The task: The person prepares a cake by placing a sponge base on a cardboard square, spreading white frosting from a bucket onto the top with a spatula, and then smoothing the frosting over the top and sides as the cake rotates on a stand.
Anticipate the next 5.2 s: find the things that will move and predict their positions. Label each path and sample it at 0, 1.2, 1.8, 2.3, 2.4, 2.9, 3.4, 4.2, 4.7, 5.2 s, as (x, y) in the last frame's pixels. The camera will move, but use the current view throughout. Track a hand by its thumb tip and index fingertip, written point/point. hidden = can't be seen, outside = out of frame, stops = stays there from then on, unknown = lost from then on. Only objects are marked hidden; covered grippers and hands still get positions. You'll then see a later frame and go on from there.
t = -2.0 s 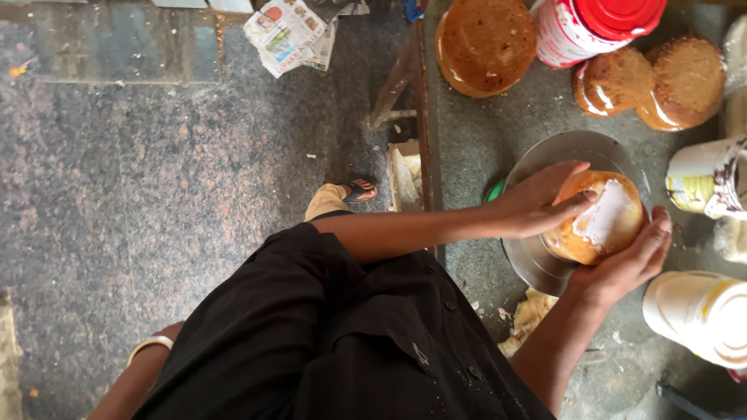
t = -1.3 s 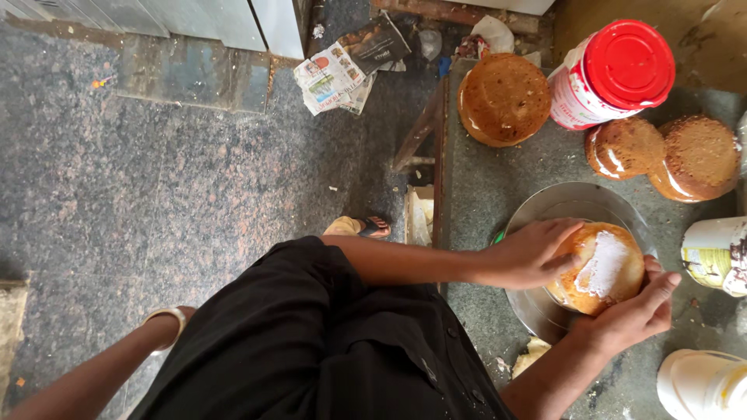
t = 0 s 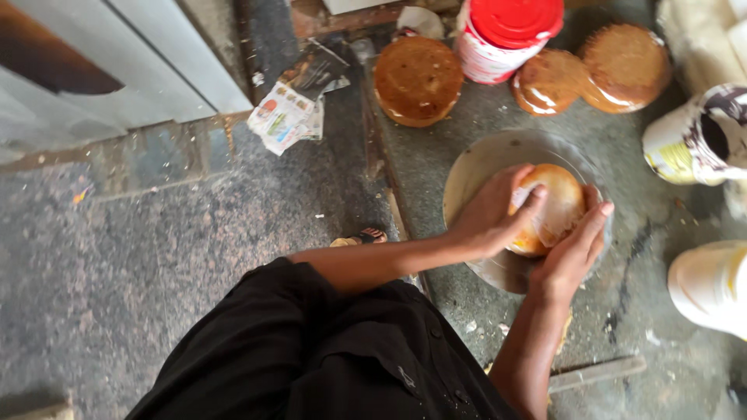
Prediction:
small round golden sponge cake: (545, 210) (551, 213) (535, 223) (529, 231) (529, 232) (529, 230) (524, 223) (532, 229) stops
left hand: (540, 191)/(528, 162) (559, 199)/(551, 178) (533, 205)/(527, 183) (528, 200)/(528, 184) (527, 201)/(525, 184) (536, 199)/(528, 185) (534, 183)/(533, 183) (537, 181)/(537, 187) (532, 191)/(527, 186) (524, 191)/(529, 190)
right hand: (613, 210)/(588, 185) (597, 238)/(602, 220) (561, 252)/(566, 234) (557, 257)/(557, 238) (567, 263)/(557, 235) (588, 254)/(552, 220) (572, 240)/(543, 216) (600, 266)/(565, 228) (616, 275)/(574, 232) (607, 260)/(572, 222)

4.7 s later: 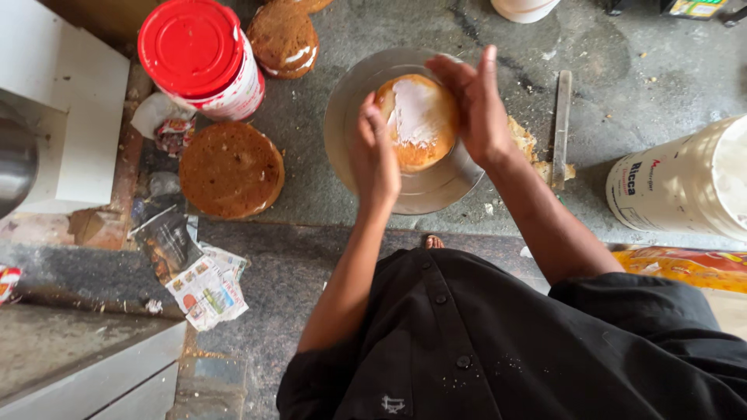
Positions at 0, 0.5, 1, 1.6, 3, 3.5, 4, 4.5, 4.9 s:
small round golden sponge cake: (414, 121) (409, 122) (370, 112) stops
long metal spatula with green handle: (560, 142) (560, 142) (541, 138) (545, 143) (475, 137) (600, 162) outside outside outside
open white frosting bucket: (685, 184) (685, 184) (685, 184) (685, 184) (685, 184) (685, 184) (730, 142) outside (736, 167)
left hand: (372, 106)/(369, 90) (369, 111)/(372, 93) (323, 118)/(316, 101) (455, 167)/(473, 154) (395, 219)/(383, 244) (525, 212)/(512, 212) (666, 152)/(623, 146) (660, 152)/(629, 136) (638, 167)/(613, 149)
right hand: (495, 57)/(436, 61) (474, 62)/(423, 64) (534, 169)/(542, 164) (529, 163)/(533, 161) (521, 129)/(505, 135) (596, 153)/(603, 138) outside outside outside

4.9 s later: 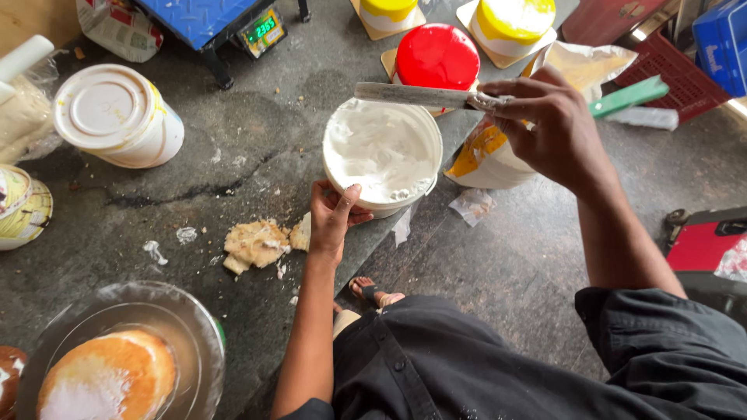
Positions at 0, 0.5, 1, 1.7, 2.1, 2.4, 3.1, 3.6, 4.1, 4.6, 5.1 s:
long metal spatula with green handle: (490, 103) (489, 119) (482, 184) (467, 160) (474, 170) (486, 170) (371, 144) (365, 128) (435, 187) (471, 175) (509, 176)
open white frosting bucket: (382, 154) (379, 158) (369, 154) (368, 175) (361, 187) (359, 188) (371, 171) (390, 166) (373, 180) (389, 171) (401, 186)
left hand: (355, 187)/(340, 180) (350, 184)/(339, 178) (344, 185)/(333, 179) (326, 209)/(316, 203) (311, 221)/(306, 216) (308, 221)/(305, 215) (323, 197)/(320, 194) (350, 186)/(348, 189) (336, 199)/(334, 200) (323, 172)/(318, 174) (384, 142)/(357, 152)
right hand: (493, 116)/(481, 108) (484, 127)/(470, 118) (481, 188)/(467, 190) (483, 175)/(455, 159) (486, 185)/(463, 168) (496, 175)/(466, 171) (404, 130)/(371, 132) (377, 137)/(353, 136) (448, 177)/(438, 173) (499, 196)/(489, 187) (508, 190)/(490, 188)

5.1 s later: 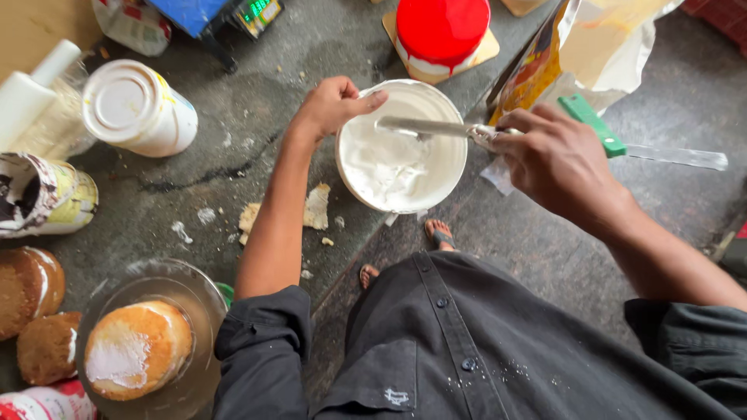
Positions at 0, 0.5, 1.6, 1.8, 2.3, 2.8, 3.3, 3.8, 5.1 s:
long metal spatula with green handle: (514, 138) (500, 141) (482, 165) (463, 179) (482, 178) (459, 202) (461, 173) (449, 180) (456, 182)
open white frosting bucket: (400, 147) (394, 140) (378, 130) (386, 134) (393, 136) (390, 138) (393, 135) (387, 144) (384, 147)
left hand: (383, 98)/(358, 109) (398, 104)/(353, 111) (386, 89)/(351, 107) (387, 93)/(354, 109) (382, 94)/(354, 110) (394, 94)/(362, 107) (385, 97)/(359, 108) (387, 112)/(351, 115) (403, 119)/(358, 115)
right hand: (511, 154)/(492, 151) (504, 161)/(483, 137) (456, 163)/(461, 167) (440, 177)/(436, 173) (452, 181)/(454, 177) (434, 197)/(421, 182) (444, 180)/(434, 165) (463, 185)/(441, 186) (479, 196)/(464, 193)

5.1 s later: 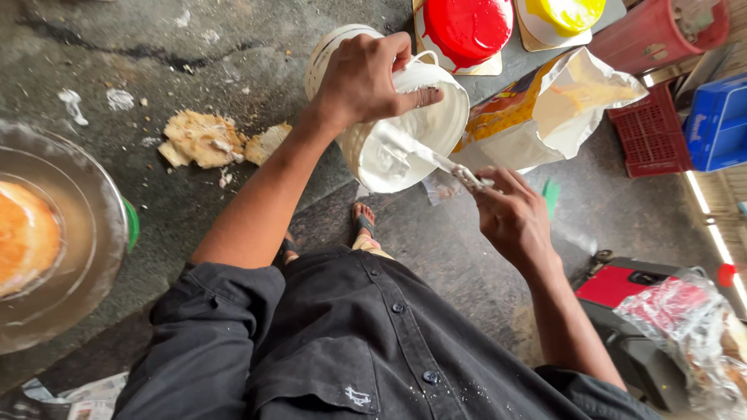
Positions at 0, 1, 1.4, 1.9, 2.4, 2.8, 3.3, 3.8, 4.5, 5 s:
long metal spatula with green handle: (461, 175) (444, 201) (468, 167) (469, 144) (438, 108) (104, 132) outside (318, 50) (413, 85) (313, 105)
open white frosting bucket: (391, 117) (386, 96) (378, 66) (395, 75) (239, 123) stops
left hand: (442, 97)/(392, 74) (385, 46)/(349, 57) (313, 62)/(307, 87) (314, 87)/(286, 86) (202, 250)/(192, 248) outside outside outside outside outside
right hand: (478, 194)/(465, 188) (453, 208)/(441, 194) (478, 181)/(464, 162) (479, 159)/(466, 136) (446, 133)/(436, 98) (144, 159)/(136, 141) (42, 149)/(17, 120) (342, 73)/(321, 47) (427, 89)/(432, 87) (339, 141)/(329, 111)

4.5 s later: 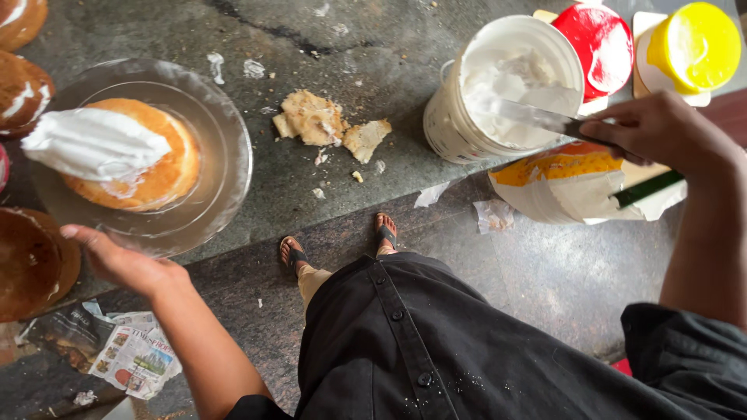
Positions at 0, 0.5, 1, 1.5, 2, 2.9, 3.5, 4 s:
long metal spatula with green handle: (572, 126) (509, 130) (318, 161) (379, 150) (467, 151) (492, 151) (408, 179) (405, 177)
left hand: (65, 236)/(82, 213) (114, 199)/(129, 180) (112, 189)/(135, 176) (111, 201)/(119, 189) (74, 214)/(84, 195) (125, 223)/(146, 186) (29, 247)/(56, 192) (60, 219)/(62, 207)
right hand: (589, 133)/(590, 132) (527, 168)/(521, 138) (335, 196)/(330, 184) (390, 185)/(391, 159) (461, 178)/(470, 156) (484, 172)/(493, 157) (401, 201)/(407, 183) (401, 198)/(409, 177)

